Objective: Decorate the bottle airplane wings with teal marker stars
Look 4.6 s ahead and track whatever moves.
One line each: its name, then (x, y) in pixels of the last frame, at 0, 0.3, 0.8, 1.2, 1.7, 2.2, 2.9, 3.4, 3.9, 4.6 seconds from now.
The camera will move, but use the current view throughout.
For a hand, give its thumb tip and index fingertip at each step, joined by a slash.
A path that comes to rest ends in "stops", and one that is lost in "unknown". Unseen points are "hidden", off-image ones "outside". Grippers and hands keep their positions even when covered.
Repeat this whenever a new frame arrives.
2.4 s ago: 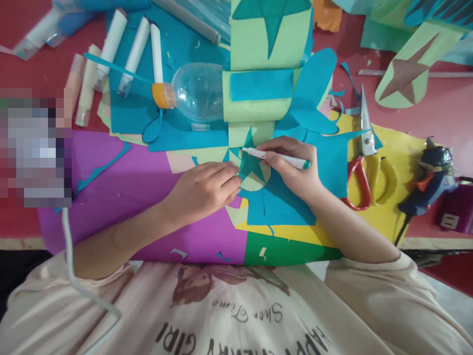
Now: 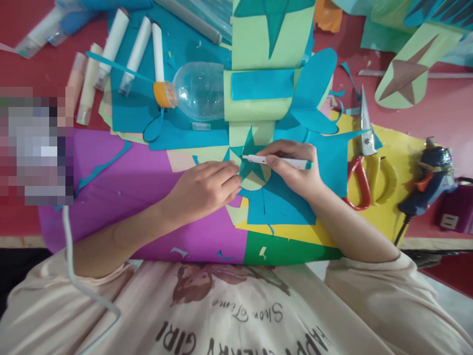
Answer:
white marker with teal end: (277, 161) (278, 161) (280, 161) (279, 160) (283, 153) (281, 154) (450, 50) (371, 39) (325, 112) (308, 132)
bottle airplane with teal-star wings: (251, 96) (251, 96) (251, 96) (251, 96) (251, 96) (251, 96) (251, 96) (250, 79) (223, 67) (247, 78)
left hand: (235, 181)/(236, 183) (235, 182)/(236, 183) (235, 181)/(236, 183) (236, 182)/(237, 183) (236, 182)/(237, 183) (237, 182)/(236, 182) (238, 183)/(234, 181) (237, 179)/(236, 179) (243, 191)/(246, 147) (235, 172)/(239, 134)
right hand: (262, 156)/(255, 162) (263, 154)/(256, 160) (267, 155)/(258, 162) (265, 154)/(257, 163) (266, 146)/(260, 152) (265, 148)/(258, 152) (362, 91)/(384, 63) (305, 66)/(353, 49) (290, 110)/(294, 105) (265, 143)/(289, 130)

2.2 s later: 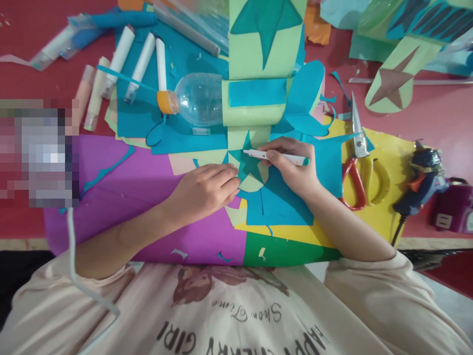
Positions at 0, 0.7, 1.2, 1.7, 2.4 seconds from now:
white marker with teal end: (277, 157) (418, 64) (354, 53) (316, 117) (302, 135)
bottle airplane with teal-star wings: (247, 102) (247, 102) (246, 88) (221, 79) (244, 88)
left hand: (236, 183)/(235, 184) (237, 184)/(233, 183) (236, 181)/(235, 181) (241, 192)/(243, 150) (234, 174)/(237, 138)
right hand: (262, 151)/(256, 155) (347, 98)/(364, 74) (296, 76)/(339, 61) (284, 115)/(288, 111) (261, 147)/(284, 134)

